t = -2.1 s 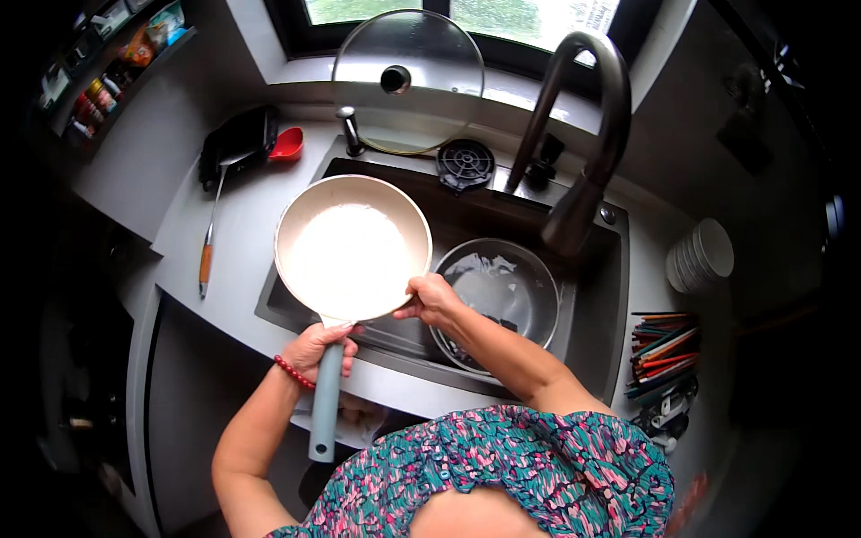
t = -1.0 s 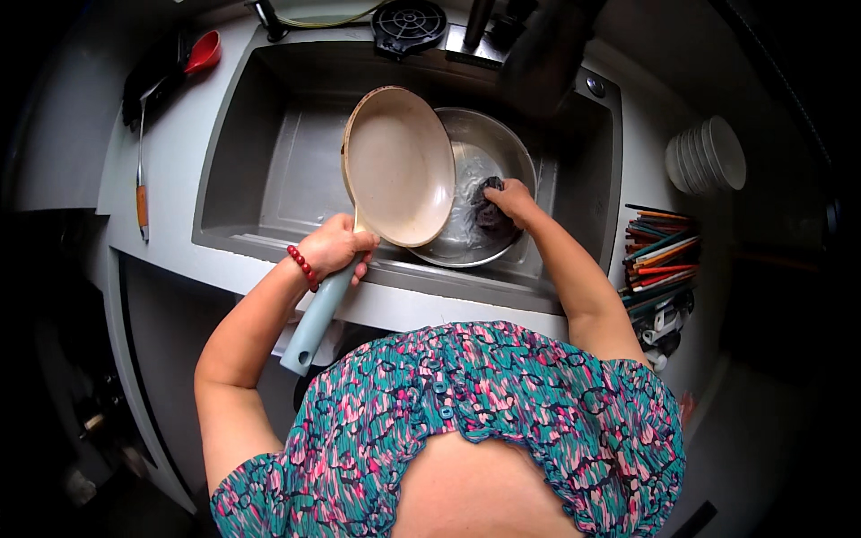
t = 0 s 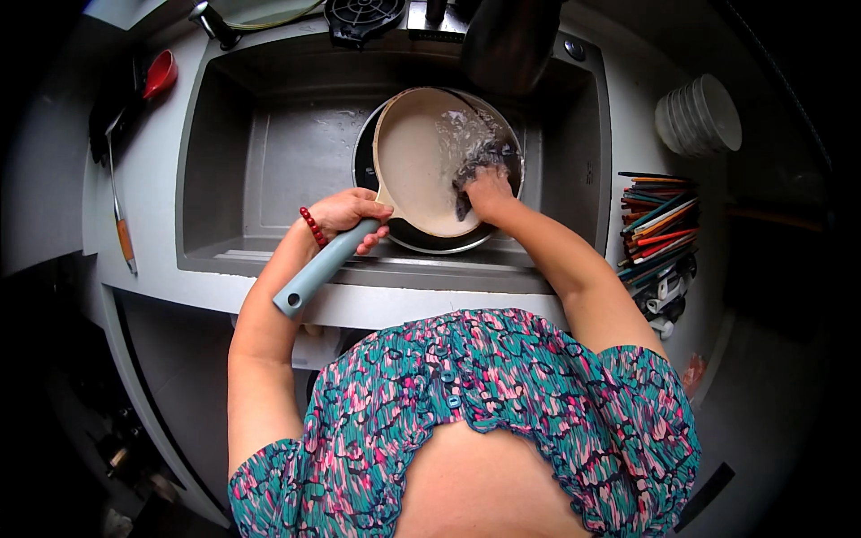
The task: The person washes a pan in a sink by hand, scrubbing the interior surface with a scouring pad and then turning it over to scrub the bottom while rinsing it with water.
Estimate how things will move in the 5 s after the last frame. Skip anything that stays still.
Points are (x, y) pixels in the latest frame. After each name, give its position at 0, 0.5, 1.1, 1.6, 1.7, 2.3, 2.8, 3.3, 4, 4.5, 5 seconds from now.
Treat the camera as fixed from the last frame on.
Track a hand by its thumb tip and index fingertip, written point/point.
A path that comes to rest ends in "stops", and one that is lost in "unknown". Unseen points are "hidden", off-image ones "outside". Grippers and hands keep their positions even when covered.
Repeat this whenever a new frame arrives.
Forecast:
cream frying pan with blue-gray handle: (435, 161) (437, 162) (434, 159) (429, 163) (427, 164) (424, 165) (419, 171) (415, 162) (405, 154) (404, 131) (428, 132)
dark gray dishcloth: (479, 172) (437, 202) (384, 141) (398, 107) (391, 110) (390, 122) (429, 146) (457, 162) (468, 197) (457, 198) (457, 198)
left hand: (391, 209)/(390, 216) (395, 208)/(392, 217) (397, 213)/(394, 221) (401, 217)/(391, 227) (400, 217)/(389, 228) (396, 220)/(388, 231) (392, 220)/(387, 230) (380, 207)/(375, 220) (340, 187)/(328, 196) (321, 178)/(315, 173) (324, 176)/(323, 165)
right hand: (473, 194)/(469, 189) (440, 213)/(439, 208) (375, 172)/(372, 157) (387, 118)/(388, 110) (384, 127)/(386, 121) (392, 129)/(390, 126) (446, 172)/(435, 151) (483, 141)/(447, 133) (466, 203)/(474, 199) (466, 158)/(480, 146) (516, 127)/(517, 115)

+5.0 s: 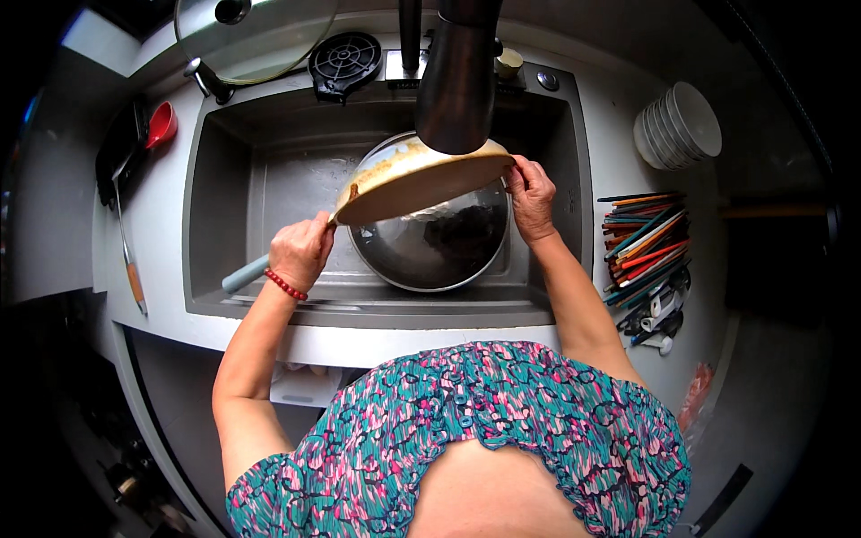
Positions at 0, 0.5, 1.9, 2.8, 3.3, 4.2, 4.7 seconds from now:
cream frying pan with blue-gray handle: (424, 182) (436, 198) (418, 209) (410, 220) stops
left hand: (330, 226)/(329, 216) (336, 221)/(340, 209) (337, 217)/(338, 217) (507, 245)/(531, 194) unknown
right hand: (507, 168)/(507, 156) (514, 194)/(511, 171) (477, 213)/(473, 216) unknown

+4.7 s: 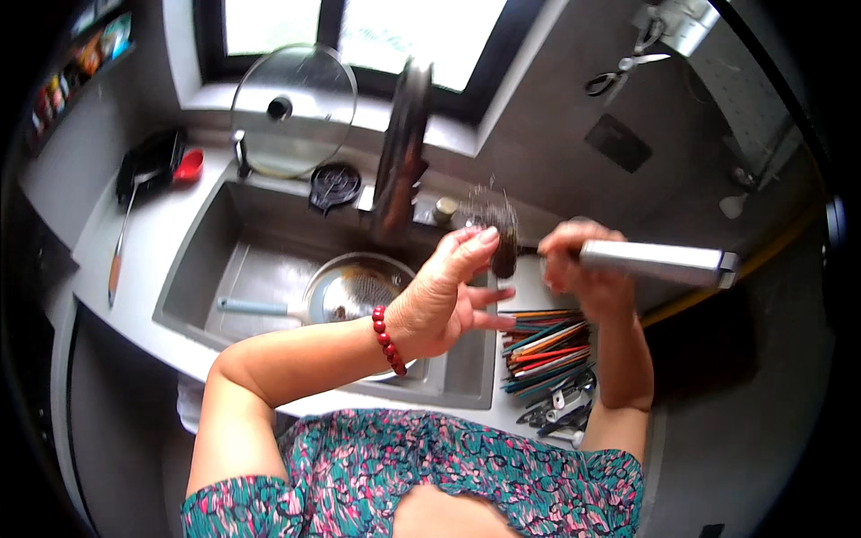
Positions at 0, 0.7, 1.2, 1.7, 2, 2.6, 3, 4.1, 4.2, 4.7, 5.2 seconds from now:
cream frying pan with blue-gray handle: (357, 296) (357, 296) (357, 296) (357, 296) (357, 296) (357, 296) (357, 296) (361, 322) stops
steel wool scrubber with metal handle: (552, 252) (344, 303) (296, 254) (252, 207) (250, 211) (250, 214) (254, 218) (369, 304) (360, 311) (365, 302) (360, 324)
left hand: (489, 227)/(503, 235) (328, 276)/(332, 276) (258, 227)/(264, 226) (252, 131)/(252, 133) (261, 135)/(258, 136) (258, 133)/(255, 136) (261, 133)/(258, 135) (285, 301)/(289, 313) (284, 301)/(292, 311) (282, 292)/(288, 300) (285, 298)/(293, 306)
right hand: (553, 259)/(549, 247) (331, 282)/(351, 268) (297, 228)/(293, 221) (258, 183)/(257, 175) (256, 188)/(255, 180) (259, 190)/(255, 179) (261, 192)/(257, 183) (366, 307)/(372, 282) (359, 326)/(358, 296) (365, 318)/(354, 298) (364, 340)/(346, 323)

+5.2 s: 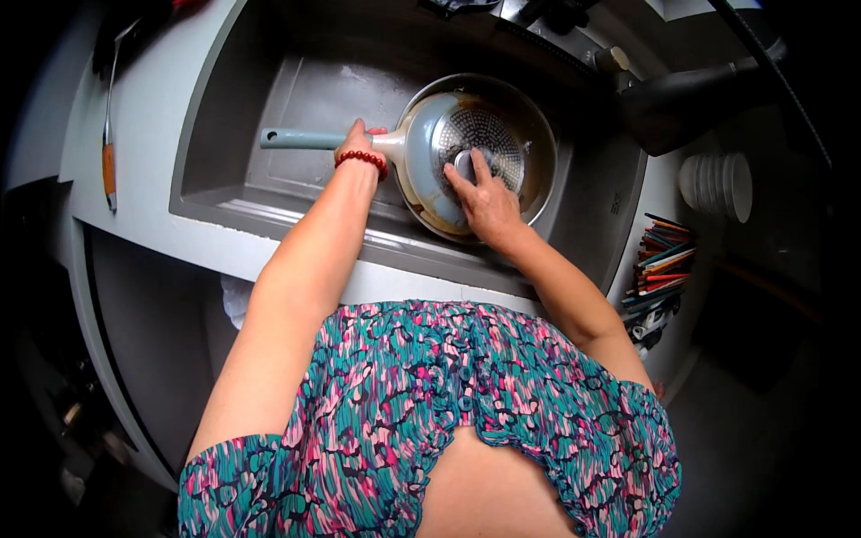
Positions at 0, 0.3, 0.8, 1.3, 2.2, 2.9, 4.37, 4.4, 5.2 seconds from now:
steel wool scrubber with metal handle: (470, 171) (484, 143) (483, 173) (505, 178) (515, 166) (499, 189) (484, 122) (483, 123) (472, 121)
left hand: (353, 121)/(362, 131) (358, 125)/(366, 135) (432, 183)/(434, 120) (434, 189)/(434, 112) (429, 189)/(435, 111) stops
right hand: (468, 189)/(447, 164) (475, 168)/(459, 144) (468, 179)/(461, 148) (467, 164)/(456, 141) (475, 161)/(464, 139) (465, 185)/(446, 162) (470, 133)/(486, 97) (469, 137)/(483, 100) (461, 136)/(466, 105)

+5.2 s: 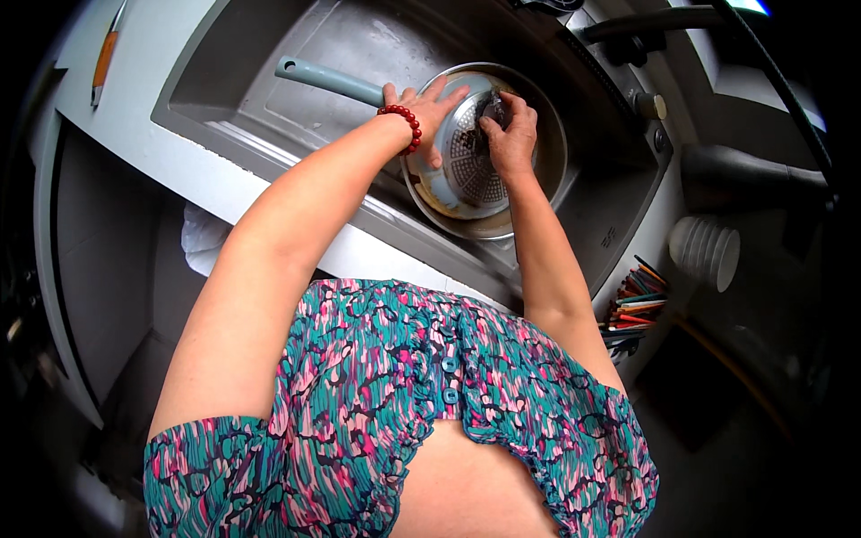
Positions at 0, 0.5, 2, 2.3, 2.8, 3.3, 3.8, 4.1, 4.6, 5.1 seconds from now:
steel wool scrubber with metal handle: (498, 114) (478, 132) (490, 135) (498, 188) (522, 171) (510, 180) (502, 201) (513, 182) (504, 203) (512, 184)
right hand: (482, 125)/(497, 97) (468, 138)/(481, 108) (468, 151)/(475, 121) (470, 193)/(468, 148) (479, 160)/(480, 125) (468, 179)/(470, 135) (460, 189)/(456, 152) (467, 172)/(466, 134) (464, 194)/(460, 156) (469, 179)/(465, 139)

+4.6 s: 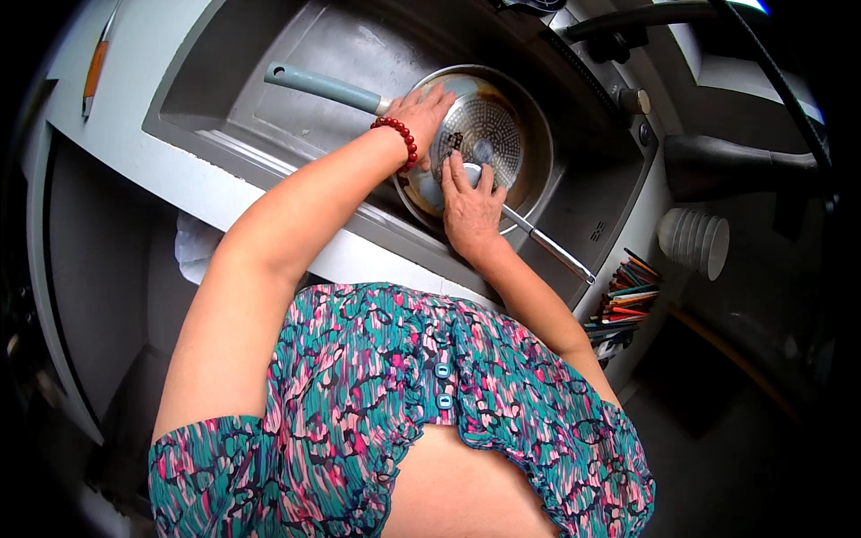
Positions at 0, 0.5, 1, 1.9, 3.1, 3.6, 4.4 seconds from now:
steel wool scrubber with metal handle: (496, 203) (504, 184) (517, 164) (525, 136) (530, 135) (530, 133) (499, 108)
left hand: (418, 163)/(450, 93) (416, 163)/(449, 92) (415, 160)/(448, 92) (415, 163)/(447, 92) (416, 165)/(438, 92) (417, 165)/(438, 90) (377, 104)/(369, 87)
right hand: (457, 195)/(451, 158) (461, 181)/(455, 141) (472, 164)/(470, 125) (483, 123)/(488, 88) stops

